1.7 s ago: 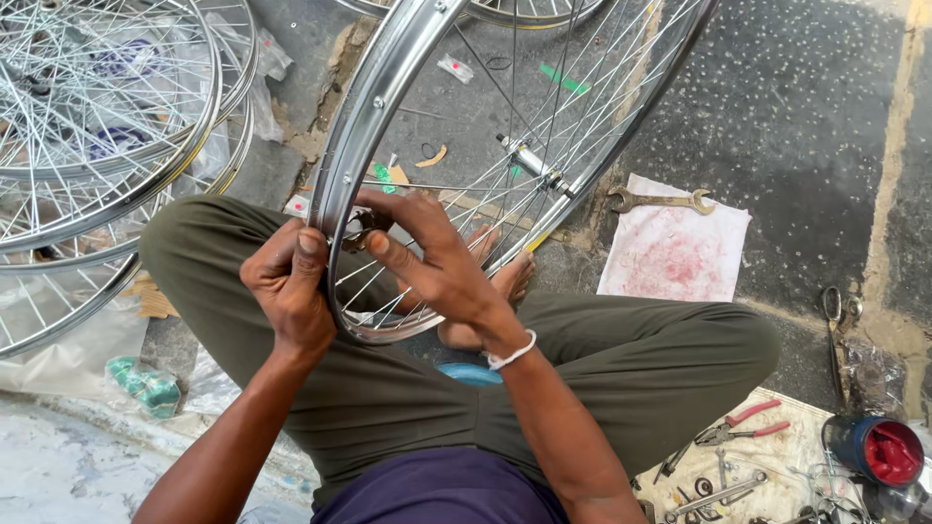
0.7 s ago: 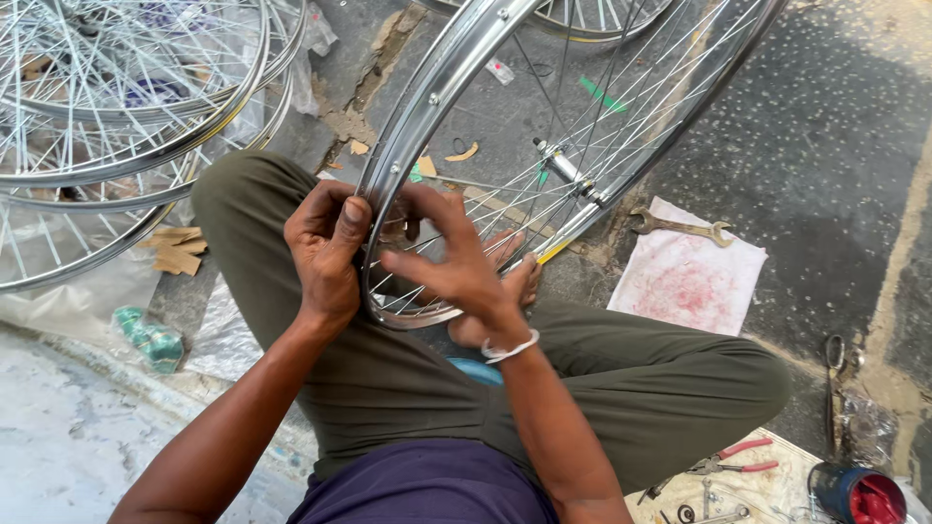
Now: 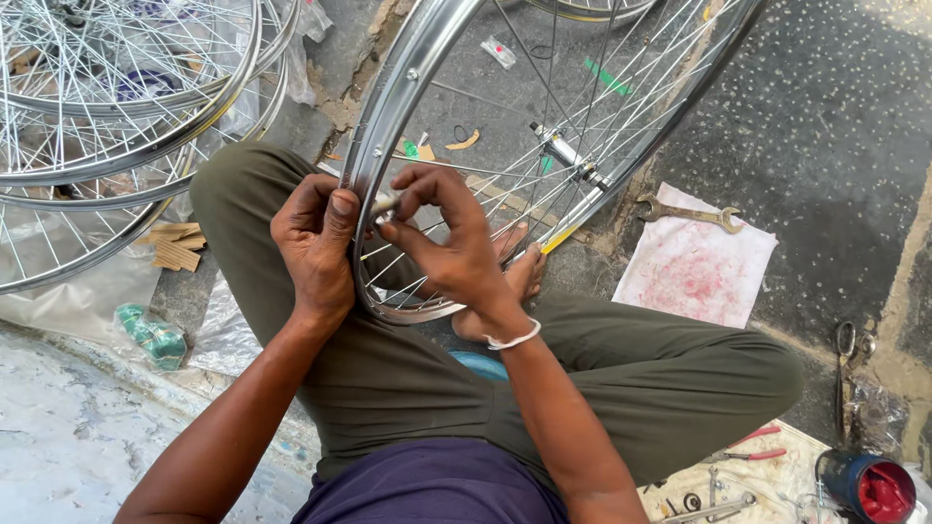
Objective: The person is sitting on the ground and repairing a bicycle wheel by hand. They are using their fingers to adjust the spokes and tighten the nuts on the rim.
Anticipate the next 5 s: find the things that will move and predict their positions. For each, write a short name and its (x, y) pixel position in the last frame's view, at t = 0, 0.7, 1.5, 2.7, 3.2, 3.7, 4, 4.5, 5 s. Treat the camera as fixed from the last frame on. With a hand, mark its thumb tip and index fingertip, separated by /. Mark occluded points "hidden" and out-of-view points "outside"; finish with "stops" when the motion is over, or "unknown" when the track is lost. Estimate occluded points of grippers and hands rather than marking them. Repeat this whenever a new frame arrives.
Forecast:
chrome spoked bicycle wheel: (565, 153) (568, 138) (553, 144) (546, 147) (548, 146) (552, 150) (553, 149) stops
small round metal spoke wrench: (384, 207) (446, 199) (384, 222) (382, 226) (407, 189) (375, 216) (383, 216) (381, 213) (386, 204)
left hand: (340, 199)/(353, 205) (353, 189)/(358, 231) (343, 213)/(363, 217) (336, 169)/(350, 182) (346, 197)/(360, 223) (338, 205)/(350, 190) stops
right hand: (386, 229)/(385, 183) (424, 228)/(438, 194) (389, 242)/(392, 197) (378, 251)/(387, 215) (402, 224)/(407, 177) (371, 235)/(375, 194) (377, 240)/(386, 188) (382, 239)/(385, 192) (377, 227)/(385, 178)

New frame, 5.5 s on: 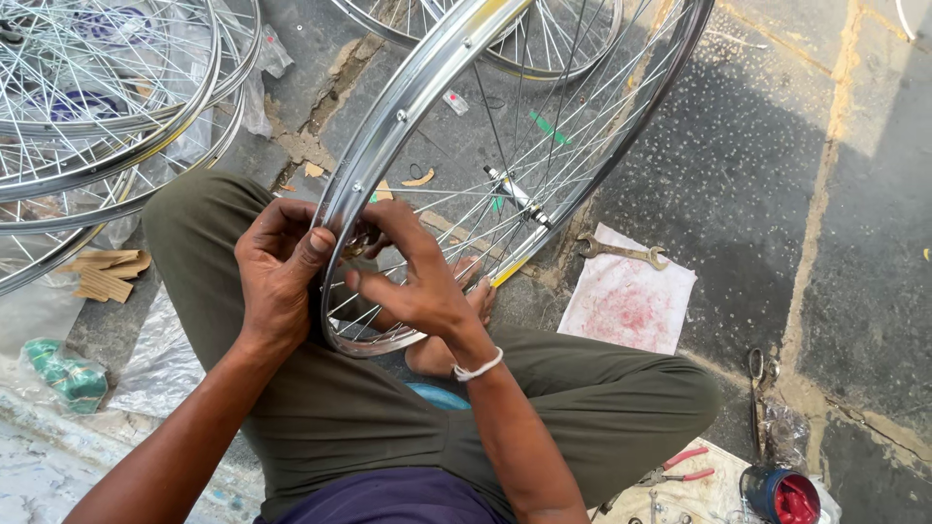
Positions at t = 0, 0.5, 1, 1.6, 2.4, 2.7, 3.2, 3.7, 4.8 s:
chrome spoked bicycle wheel: (515, 195) (520, 178) (499, 191) (501, 187) (504, 179) (487, 194) (516, 196) (521, 186) (520, 182)
small round metal spoke wrench: (357, 242) (414, 202) (366, 241) (360, 236) (359, 227) (384, 214) (362, 253) (365, 241) (362, 233)
left hand: (322, 231)/(325, 216) (338, 199)/(359, 222) (330, 217)/(339, 211) (326, 220)/(342, 217) (324, 214)/(336, 205) (332, 155)/(353, 200) (326, 231)/(334, 238) (322, 228)/(329, 223) (321, 228)/(330, 221)
right hand: (354, 263)/(350, 220) (403, 234)/(416, 206) (360, 261)/(363, 220) (360, 262)/(371, 210) (356, 252)/(360, 203) (378, 242)/(393, 217) (372, 269)/(369, 233) (361, 261)/(367, 217) (354, 254)/(366, 221)

